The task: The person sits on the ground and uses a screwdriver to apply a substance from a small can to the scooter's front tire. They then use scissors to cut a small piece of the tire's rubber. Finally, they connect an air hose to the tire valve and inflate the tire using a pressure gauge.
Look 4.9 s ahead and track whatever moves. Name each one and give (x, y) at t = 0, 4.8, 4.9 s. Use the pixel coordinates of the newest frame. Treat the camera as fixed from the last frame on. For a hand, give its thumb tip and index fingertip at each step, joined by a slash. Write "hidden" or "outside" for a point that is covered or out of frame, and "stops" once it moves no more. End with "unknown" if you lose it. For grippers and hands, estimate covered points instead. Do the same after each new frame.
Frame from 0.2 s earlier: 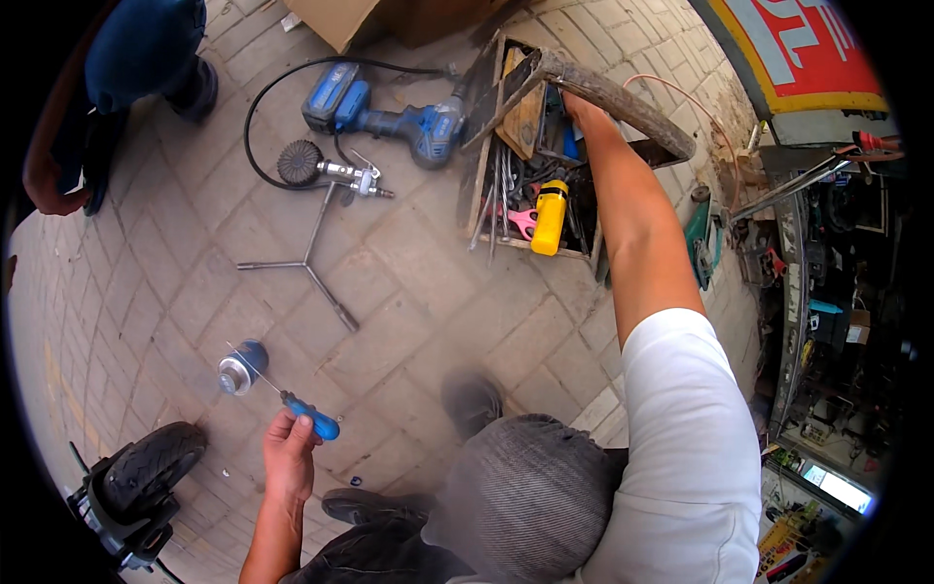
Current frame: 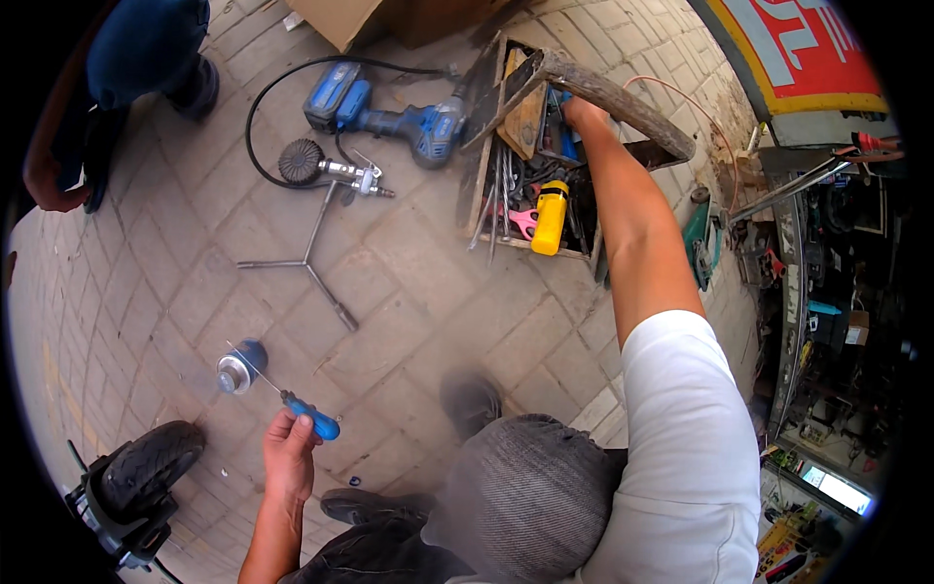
worn wooden block: (521, 114) (557, 118) (565, 121)
left hand: (303, 415)/(308, 413) (312, 431)/(323, 415) (312, 431)/(324, 414)
right hand: (566, 92)/(573, 83) (568, 142)/(569, 132) (570, 144)/(571, 133)

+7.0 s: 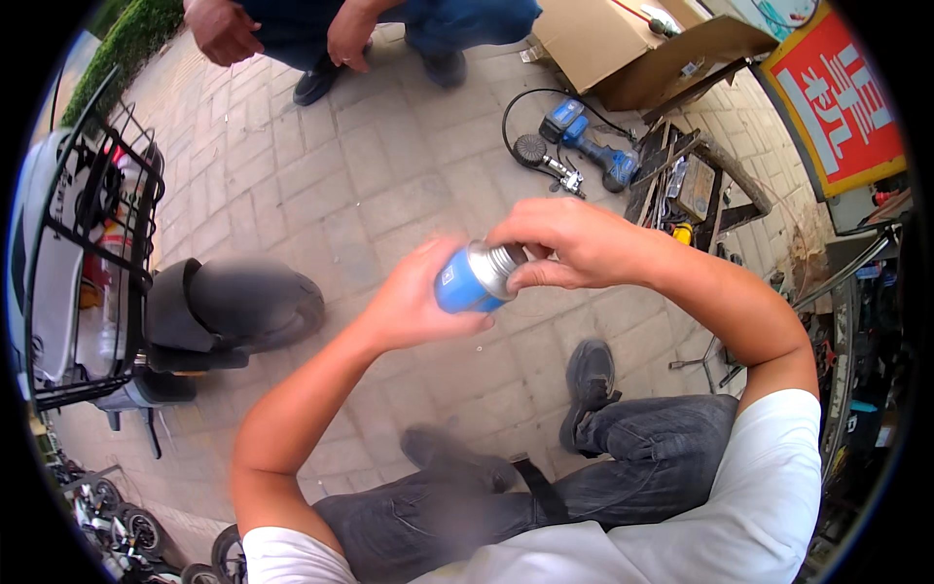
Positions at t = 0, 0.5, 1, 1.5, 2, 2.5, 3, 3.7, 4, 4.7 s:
small blue metal can: (473, 279) (445, 297) (463, 283) (453, 329) (454, 246) (463, 259) (534, 290) (701, 186) (697, 177) (697, 177)
tire pressure gauge with black hose: (547, 162) (547, 162) (547, 162) (547, 162) (547, 162) (547, 162) (547, 162) (547, 162) (547, 162) (629, 211)
left hand: (482, 323)/(479, 260) (455, 339)/(458, 291) (474, 289)/(470, 254) (416, 282)/(507, 305) (466, 282)/(436, 221) (476, 294)/(453, 247) (539, 334)/(531, 288) (488, 342)/(462, 308) (470, 368)/(446, 345) (453, 377)/(432, 349)
right hand: (521, 290)/(496, 248) (495, 304)/(465, 263) (470, 211)/(494, 229) (490, 255)/(481, 249) (464, 192)/(484, 213) (471, 212)/(483, 230) (552, 251)/(563, 254) (714, 181)/(722, 180) (647, 188)/(650, 178) (645, 232)/(643, 209)

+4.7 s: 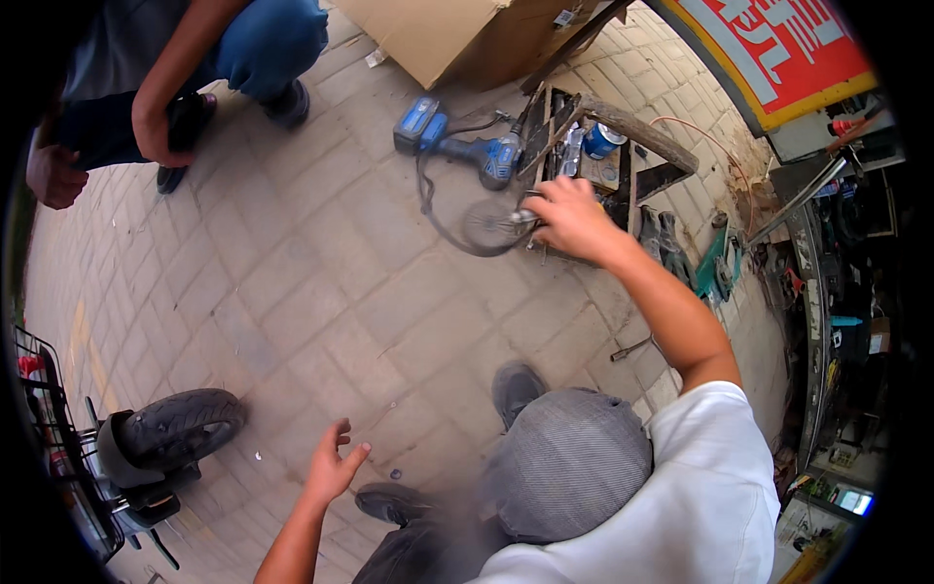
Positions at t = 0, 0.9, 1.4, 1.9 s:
tire pressure gauge with black hose: (509, 220) (598, 201) (605, 196) (501, 347)
left hand: (369, 448)/(346, 421) (374, 460)/(351, 434) (390, 427)/(372, 394) (336, 395)/(370, 373)
right hand: (540, 232)/(532, 207) (504, 153)/(509, 140) (623, 195)/(621, 182) (400, 375)/(355, 339)

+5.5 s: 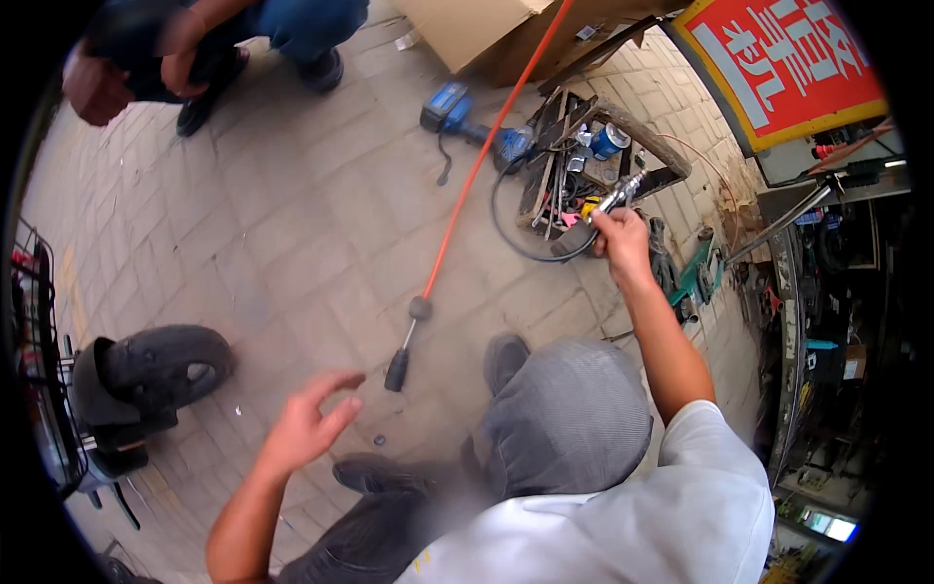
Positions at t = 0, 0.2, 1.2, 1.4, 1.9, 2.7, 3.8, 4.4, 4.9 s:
tire pressure gauge with black hose: (598, 216) (460, 237) (314, 446) (315, 444) (317, 413) (313, 402) (338, 383) (358, 349) (369, 339)
orange air hose with coupler: (422, 305) (422, 305) (421, 297) (438, 266) (458, 242) (416, 300) (443, 300) (442, 255) (442, 255)
left hand: (368, 387)/(366, 354) (428, 317)/(402, 246) (329, 429)/(322, 443) (331, 424)/(324, 438) (335, 402)/(327, 404) (335, 402)/(326, 398) (249, 407)/(244, 400) (158, 383)/(161, 378) (156, 377)/(158, 372)
right hand: (590, 211)/(599, 218) (453, 266)/(473, 254) (393, 351)/(387, 342) (410, 315)/(404, 302) (433, 296)/(421, 285) (368, 366)/(359, 350) (392, 361)/(398, 342) (430, 336)/(416, 318) (390, 399)/(386, 395)

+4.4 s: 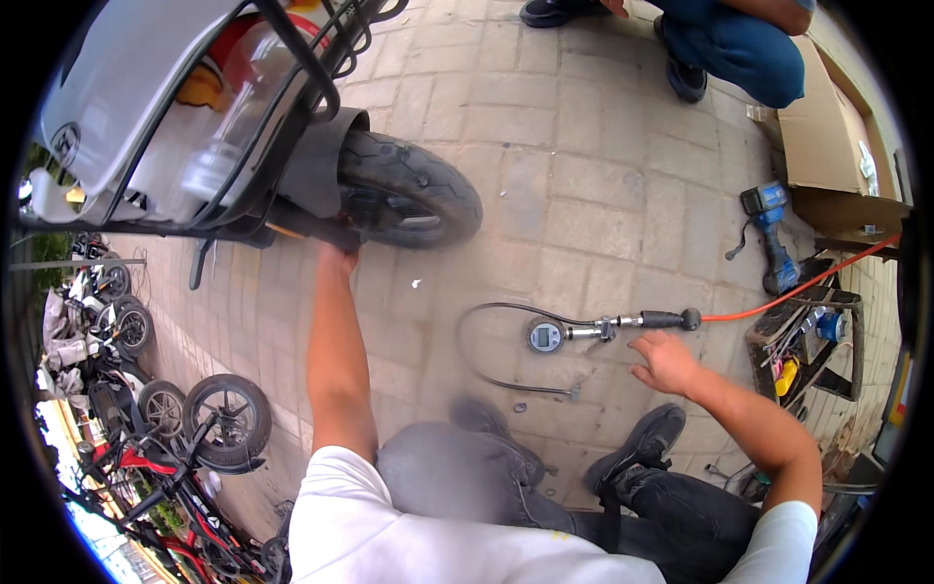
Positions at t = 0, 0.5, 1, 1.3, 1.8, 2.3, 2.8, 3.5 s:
right hand: (635, 371)/(635, 348) (550, 389)/(549, 383) (507, 388)/(504, 372) (473, 381)/(456, 369) (465, 342)/(450, 337) (467, 324)/(460, 340) (470, 329)/(460, 344) (470, 333)/(458, 346)

